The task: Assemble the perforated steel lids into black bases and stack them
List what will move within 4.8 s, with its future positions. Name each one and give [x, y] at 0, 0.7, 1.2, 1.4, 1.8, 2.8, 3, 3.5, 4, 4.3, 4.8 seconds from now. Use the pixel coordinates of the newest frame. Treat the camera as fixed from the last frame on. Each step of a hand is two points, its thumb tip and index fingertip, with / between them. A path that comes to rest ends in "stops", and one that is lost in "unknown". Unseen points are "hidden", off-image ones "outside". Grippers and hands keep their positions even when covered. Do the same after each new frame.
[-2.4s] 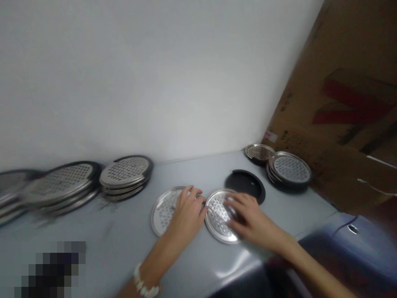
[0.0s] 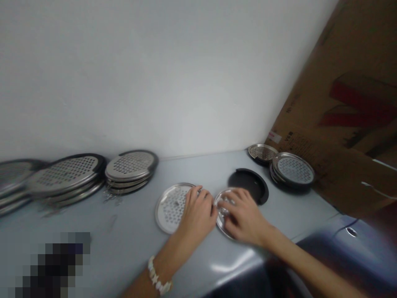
right hand: [228, 218]/[216, 206] [228, 217]/[217, 206] [229, 218]/[217, 205] [229, 219]/[217, 205] [228, 218]/[218, 205] [228, 219]/[219, 208] [229, 219]/[218, 208] [235, 204]/[222, 197] [247, 183]/[240, 182] [236, 235]/[225, 199] [223, 224]/[217, 202]

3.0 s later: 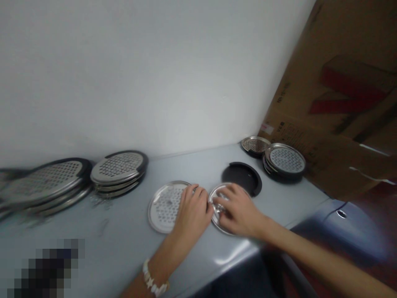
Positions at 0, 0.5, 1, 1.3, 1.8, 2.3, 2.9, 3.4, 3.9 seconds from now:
shiny steel disc tray: [228, 209] [231, 208] [231, 207] [231, 207] [228, 209] [229, 211] [229, 211] [228, 212] [165, 240]
left hand: [207, 201]/[210, 203] [209, 201]/[209, 204] [209, 201]/[208, 205] [208, 201]/[209, 204] [207, 200]/[209, 204] [208, 201]/[209, 205] [208, 201]/[210, 204] [207, 199]/[208, 202] [189, 208]/[185, 190]
right hand: [223, 213]/[212, 203] [228, 198]/[214, 193] [239, 177]/[232, 176] [230, 229]/[218, 194] [217, 219]/[211, 198] [218, 217]/[214, 200] [218, 211]/[215, 202] [225, 203]/[214, 189] [234, 242]/[226, 212]

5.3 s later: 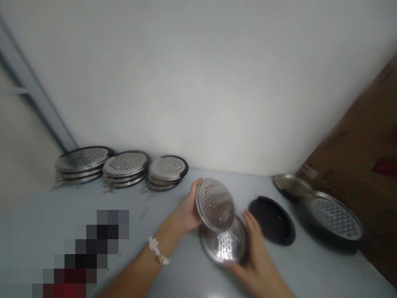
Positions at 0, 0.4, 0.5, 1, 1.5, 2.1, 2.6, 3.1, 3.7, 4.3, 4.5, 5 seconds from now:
perforated steel lid: [215, 204] [228, 225] [230, 228] [223, 233] [223, 234] [230, 229] [236, 226] [233, 224] [232, 219] [229, 215] [225, 210] [223, 211]
round black base: [272, 220] [272, 220] [272, 220] [272, 220] [272, 220] [271, 214] [262, 220] [242, 226] [240, 222] [237, 220] [233, 216] [231, 217]
left hand: [204, 180]/[219, 188] [221, 194]/[231, 205] [224, 197]/[231, 208] [216, 204]/[218, 209] [219, 273]/[224, 209] [237, 265]/[229, 207] [241, 264]/[229, 206] [237, 256]/[231, 206] [227, 247]/[223, 198] [204, 200]/[201, 198] [198, 202]/[195, 202] [206, 195]/[201, 197]
right hand: [228, 257]/[244, 216] [232, 250]/[247, 218] [234, 255]/[250, 221] [234, 263]/[238, 228] [249, 253]/[249, 227] [288, 219]/[289, 205] [273, 217]/[270, 209] [251, 219]/[251, 216] [239, 193]/[239, 201] [238, 195]/[240, 197] [238, 193]/[238, 193] [238, 195]/[237, 191]

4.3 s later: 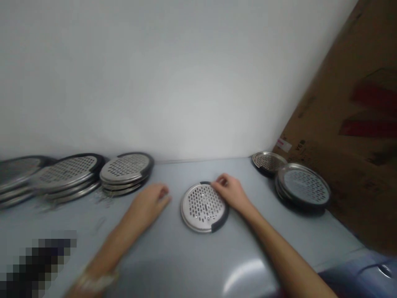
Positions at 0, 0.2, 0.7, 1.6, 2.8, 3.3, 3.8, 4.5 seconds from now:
perforated steel lid: [203, 207] [199, 202] [195, 205] hidden hidden hidden hidden hidden
round black base: [214, 209] [210, 206] [206, 209] [200, 201] [197, 203] [192, 203] [188, 205] [188, 205]
small metal hook clasp: [167, 195] [166, 197] [172, 196] [164, 186] [165, 198] [166, 201] [198, 198] [194, 196]
left hand: [172, 197]/[171, 195] [167, 200]/[166, 200] [174, 191]/[170, 194] [161, 188]/[166, 189] [163, 203]/[162, 199] [162, 206]/[163, 208] [195, 200]/[201, 206] [191, 191]/[195, 195]
right hand: [212, 183]/[215, 185] [212, 182]/[214, 181] [211, 184]/[211, 180] [210, 182]/[209, 185] [205, 218]/[205, 182] [201, 196]/[203, 186] [189, 210]/[187, 196] [193, 199]/[191, 202]

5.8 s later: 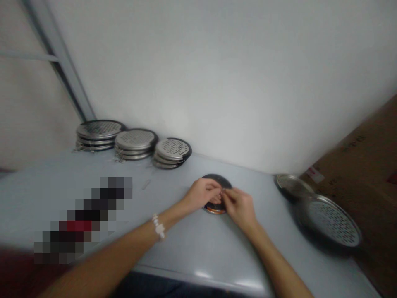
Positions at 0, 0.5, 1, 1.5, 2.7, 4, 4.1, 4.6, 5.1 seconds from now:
small metal hook clasp: [222, 190] [222, 192] [223, 191] [222, 190] [222, 191] [221, 196] [220, 198] [215, 204] [216, 206]
left hand: [226, 191]/[223, 192] [227, 192]/[219, 189] [226, 191]/[222, 194] [223, 193]/[220, 191] [225, 191]/[219, 188] [221, 196]/[227, 198] [220, 197]/[226, 199] [211, 205]/[213, 209] [211, 205]/[213, 210]
right hand: [224, 193]/[220, 200] [224, 195]/[219, 200] [223, 194]/[220, 200] [225, 191]/[221, 196] [224, 194]/[221, 202] [218, 201]/[218, 184] [221, 200]/[216, 194] [221, 208]/[215, 210] [222, 209]/[217, 214]

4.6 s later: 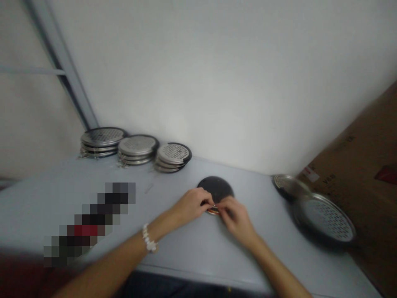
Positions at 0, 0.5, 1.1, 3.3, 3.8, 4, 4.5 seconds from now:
perforated steel lid with black rim: [326, 218] [326, 218] [326, 218] [326, 218] [321, 212] stops
right hand: [221, 208]/[216, 211] [222, 209]/[217, 214] [226, 211]/[220, 215] [297, 212]/[308, 207] [312, 227]/[328, 227] [311, 224]/[329, 221] [314, 225]/[338, 223]

